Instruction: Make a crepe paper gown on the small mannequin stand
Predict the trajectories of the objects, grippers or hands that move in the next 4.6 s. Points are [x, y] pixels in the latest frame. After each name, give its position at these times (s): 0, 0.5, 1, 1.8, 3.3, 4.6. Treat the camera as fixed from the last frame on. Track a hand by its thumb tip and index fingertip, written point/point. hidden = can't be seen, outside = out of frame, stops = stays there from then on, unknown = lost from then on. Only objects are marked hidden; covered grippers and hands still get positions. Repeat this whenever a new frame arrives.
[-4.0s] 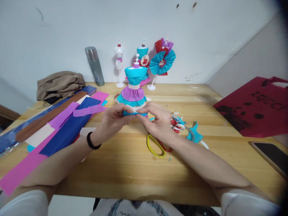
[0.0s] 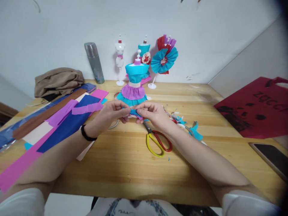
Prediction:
folded teal and pale pink crepe paper: [134, 113] [131, 112] [134, 113] [131, 112] [132, 111] [134, 106]
left hand: [133, 109]/[129, 112] [134, 113]/[130, 111] [133, 112]/[129, 112] [132, 119]/[133, 112] [133, 115]/[131, 110] [128, 114]/[130, 113]
right hand: [134, 112]/[135, 111] [133, 113]/[134, 112] [132, 117]/[131, 111] [132, 115]/[132, 113] [134, 113]/[135, 111] [140, 114]/[141, 116]

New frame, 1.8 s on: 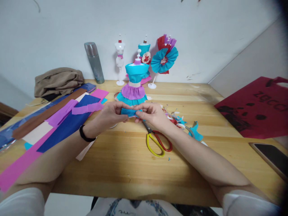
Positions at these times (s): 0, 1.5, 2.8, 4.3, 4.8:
folded teal and pale pink crepe paper: [131, 112] [133, 111] [135, 106] stops
left hand: [132, 119]/[133, 112] [133, 115]/[131, 110] [128, 114]/[130, 113] [134, 110]/[129, 111] [133, 110]/[127, 109]
right hand: [132, 114]/[132, 112] [134, 113]/[135, 111] [140, 114]/[141, 116] [139, 109]/[143, 110] [139, 109]/[138, 108]

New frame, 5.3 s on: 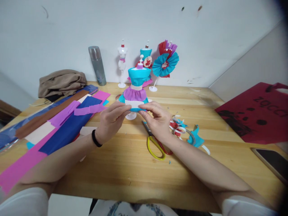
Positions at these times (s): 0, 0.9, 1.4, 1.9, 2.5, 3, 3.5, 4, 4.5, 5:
folded teal and pale pink crepe paper: [135, 107] [135, 109] [134, 108] [135, 109] [133, 114] [136, 114] [133, 116] [134, 115] [137, 114] [133, 116]
left hand: [129, 111]/[133, 110] [133, 112]/[129, 111] [130, 111]/[132, 107] [129, 109]/[131, 111] [135, 117]/[138, 107] [134, 116]/[131, 121] [136, 115]/[131, 121] [138, 116]/[134, 119] [137, 118]/[134, 121] [131, 116]/[132, 119]
right hand: [140, 111]/[137, 109] [139, 111]/[143, 110] [140, 110]/[137, 108] [140, 109]/[138, 111] [138, 113]/[139, 115] [139, 111]/[139, 111] [136, 116]/[135, 118] [135, 114]/[137, 117] [135, 115]/[135, 106] [133, 118]/[135, 115]

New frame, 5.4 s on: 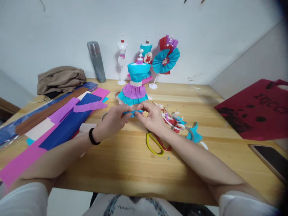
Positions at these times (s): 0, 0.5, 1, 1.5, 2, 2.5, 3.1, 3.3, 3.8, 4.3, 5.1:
folded teal and pale pink crepe paper: [133, 113] [133, 113] [131, 112] [132, 116] [130, 121] [130, 123] [130, 123] [129, 123] [130, 120] [128, 119] [127, 118]
left hand: [131, 113]/[133, 117] [130, 114]/[130, 118] [128, 113]/[129, 117] [128, 116]/[130, 119] [128, 121]/[127, 123] [127, 122]/[127, 123] [128, 122]/[128, 124] [125, 123]/[127, 124] [125, 119]/[127, 119] [122, 117]/[125, 118] [122, 116]/[124, 116]
right hand: [137, 112]/[137, 114] [136, 113]/[137, 114] [134, 112]/[135, 114] [133, 117]/[134, 118] [133, 122]/[132, 123] [134, 122]/[133, 124] [134, 123]/[133, 124] [134, 123]/[133, 124] [133, 120]/[134, 120] [129, 119]/[131, 119] [133, 116]/[129, 114]

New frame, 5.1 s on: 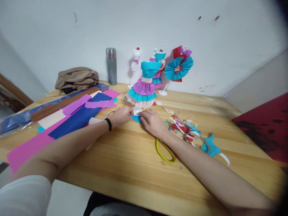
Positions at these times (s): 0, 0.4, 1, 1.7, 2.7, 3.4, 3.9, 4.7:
small purple crepe paper strip: [100, 104] [100, 104] [108, 103] [141, 114] [144, 117] [144, 120] [145, 119] [141, 120]
left hand: [130, 116]/[133, 117] [128, 115]/[130, 115] [110, 97]/[110, 100] [138, 109]/[135, 109] [148, 99]/[140, 102] [150, 103]/[144, 103] [148, 109]/[143, 109] [148, 112]/[142, 111]
right hand: [142, 118]/[138, 116] [142, 118]/[137, 117] [141, 119]/[136, 118] [144, 112]/[140, 113] [144, 113]/[148, 113] [144, 111]/[148, 112] [141, 114]/[146, 112] [139, 117]/[143, 114]

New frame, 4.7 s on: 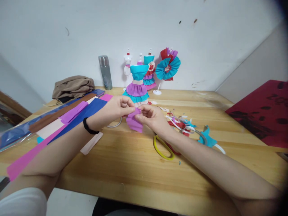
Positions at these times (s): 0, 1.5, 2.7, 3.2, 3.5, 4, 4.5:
small purple crepe paper strip: [135, 120] [136, 119] [136, 108] [136, 105] [136, 105] [134, 102] [135, 100]
left hand: [140, 112]/[134, 111] [106, 106]/[108, 108] [137, 103]/[134, 104] [137, 99]/[134, 101] [136, 99]/[132, 102] [135, 100]/[131, 103] [135, 96]/[129, 100]
right hand: [132, 117]/[136, 115] [138, 113]/[139, 114] [139, 100]/[140, 102] [139, 99]/[140, 102] [139, 99]/[141, 104] [140, 101]/[143, 103] [140, 101]/[143, 103]

